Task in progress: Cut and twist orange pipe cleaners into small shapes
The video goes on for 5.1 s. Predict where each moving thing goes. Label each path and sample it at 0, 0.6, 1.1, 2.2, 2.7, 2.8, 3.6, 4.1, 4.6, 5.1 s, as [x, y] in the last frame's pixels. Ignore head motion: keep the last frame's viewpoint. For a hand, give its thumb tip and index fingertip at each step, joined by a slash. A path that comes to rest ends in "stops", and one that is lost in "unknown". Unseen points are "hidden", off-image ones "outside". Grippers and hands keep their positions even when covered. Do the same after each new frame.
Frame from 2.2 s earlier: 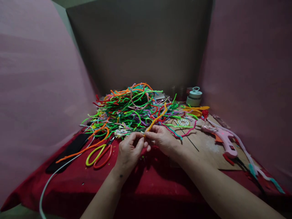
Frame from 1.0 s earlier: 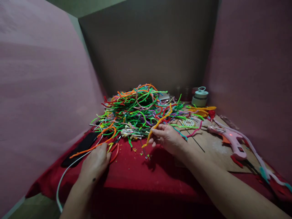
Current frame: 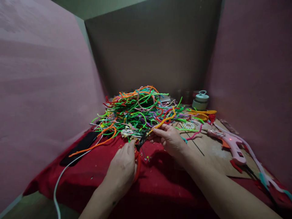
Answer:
yellow-orange pipe cleaner: [162, 123] [162, 122] [161, 123] [165, 122] [169, 122] [169, 122] [169, 121] [161, 124] stops
scissors with red and yellow handles: [138, 154] [142, 152] [143, 152] [147, 148] [144, 145] [139, 142] [134, 139] [133, 139] [130, 138] [135, 140]
left hand: [131, 156]/[136, 141] [135, 153]/[138, 139] [135, 152]/[139, 139] [138, 150]/[140, 139] [140, 151]/[141, 139] [138, 148]/[137, 137] [149, 140]/[141, 129] [146, 141]/[143, 131] [144, 141]/[140, 131] [147, 144]/[143, 133]
right hand: [153, 130]/[153, 130] [153, 132]/[152, 131] [153, 132]/[153, 131] [154, 129]/[155, 130] [156, 128]/[158, 128] [157, 128]/[158, 128] [148, 138]/[148, 139] [147, 140]/[147, 140] [151, 135]/[151, 135] [149, 138]/[148, 138]

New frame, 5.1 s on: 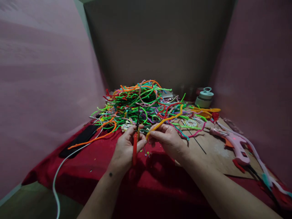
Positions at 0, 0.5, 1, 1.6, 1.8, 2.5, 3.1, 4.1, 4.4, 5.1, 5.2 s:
yellow-orange pipe cleaner: [165, 120] [169, 118] [176, 119] [178, 119] [179, 119] [177, 118] [175, 117] [168, 120] [168, 120] [163, 122] [164, 121]
scissors with red and yellow handles: [136, 135] [131, 134] [147, 144] [145, 145] [145, 145] [144, 144] [144, 144] [143, 143] [143, 143] [132, 135] [135, 137]
left hand: [148, 140]/[144, 128] [141, 137]/[136, 125] [141, 151]/[142, 136] [139, 150]/[139, 134] [138, 149]/[139, 134] [136, 149]/[137, 134] [136, 149]/[138, 134] [134, 145]/[136, 133] [134, 144]/[136, 133] [143, 138]/[139, 127] [146, 140]/[142, 130]
right hand: [151, 133]/[149, 133] [151, 131]/[150, 133] [154, 127]/[154, 127] [154, 127]/[153, 127] [154, 128]/[153, 128] [154, 128]/[151, 127] [154, 128]/[151, 127] [155, 128]/[151, 129] [155, 128]/[152, 130] [159, 127]/[156, 129] [159, 127]/[157, 129]

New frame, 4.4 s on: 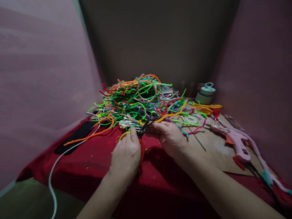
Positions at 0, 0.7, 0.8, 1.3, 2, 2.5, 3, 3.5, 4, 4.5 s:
yellow-orange pipe cleaner: [167, 116] [161, 118] [162, 117] [162, 116] [161, 120] [166, 117] [165, 117] [166, 115] [172, 112] [187, 108]
scissors with red and yellow handles: [141, 140] [128, 131] [132, 133] [135, 134] [127, 132] [109, 143] [107, 141] [103, 136] stops
left hand: [132, 141]/[133, 130] [141, 135]/[137, 123] [143, 137]/[140, 126] [149, 138]/[143, 125] [142, 132]/[137, 121] [115, 145]/[110, 137] [109, 137]/[105, 141] [150, 128]/[152, 130] [153, 117]/[152, 121] [153, 118]/[153, 125]
right hand: [153, 125]/[150, 126] [157, 123]/[154, 125] [157, 123]/[155, 125] [155, 123]/[153, 125] [150, 125]/[152, 126] [153, 121]/[156, 122] [151, 123]/[153, 124] [156, 119]/[155, 119] [164, 110]/[159, 114] [163, 113]/[160, 116]

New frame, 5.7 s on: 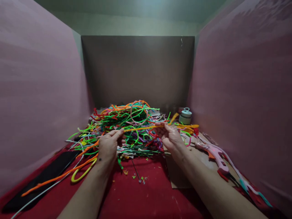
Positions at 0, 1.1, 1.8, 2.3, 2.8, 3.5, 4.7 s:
yellow-orange pipe cleaner: [147, 128] [143, 142] [143, 167] [146, 170] [142, 153] [136, 158] [138, 139]
left hand: [124, 130]/[124, 134] [115, 129]/[111, 133] [137, 135]/[139, 135] [146, 142]/[149, 139] [127, 130]/[129, 134] [122, 128]/[126, 135] [143, 143]/[143, 142]
right hand: [163, 124]/[162, 125] [166, 122]/[163, 123] [151, 136]/[147, 136] [146, 144]/[148, 147] [140, 152]/[138, 154] [139, 151]/[134, 161] [143, 146]/[142, 153]

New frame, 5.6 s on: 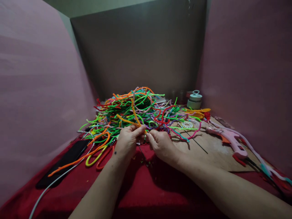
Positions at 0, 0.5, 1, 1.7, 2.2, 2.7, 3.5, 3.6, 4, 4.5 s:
yellow-orange pipe cleaner: [139, 125] [142, 125] [144, 126] [141, 124] [143, 126] [142, 126] [143, 127] [144, 127] [144, 126] [145, 125]
left hand: [146, 127]/[144, 130] [148, 128]/[147, 128] [149, 129]/[146, 127] [141, 125]/[139, 123] [147, 129]/[146, 131] [148, 128]/[144, 133] [149, 129]/[146, 132] stops
right hand: [147, 135]/[148, 144] [147, 134]/[149, 137] [147, 135]/[150, 139] [146, 137]/[150, 140] [148, 134]/[150, 139] [147, 140]/[148, 141] [148, 137]/[148, 139] [148, 137]/[148, 139] [149, 137]/[149, 137] [149, 135]/[149, 136]

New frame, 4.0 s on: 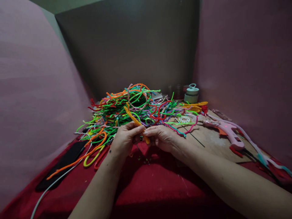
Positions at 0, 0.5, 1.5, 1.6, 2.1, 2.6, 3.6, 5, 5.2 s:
yellow-orange pipe cleaner: [138, 124] [140, 123] [140, 123] [141, 122] [139, 124] [144, 122] [143, 130] [143, 120] [145, 119]
left hand: [145, 128]/[142, 128] [146, 125]/[143, 130] [135, 123]/[126, 111] [137, 124]/[133, 117] [141, 127]/[139, 133] [143, 128]/[143, 124] [144, 136]/[145, 138] [146, 128]/[145, 131] [150, 125]/[147, 129]
right hand: [145, 135]/[144, 135] [144, 132]/[144, 133] [146, 132]/[147, 134] [146, 131]/[147, 133] [145, 133]/[146, 136] [147, 130]/[148, 131] [146, 137]/[147, 139] [147, 129]/[147, 134] [149, 127]/[149, 132]

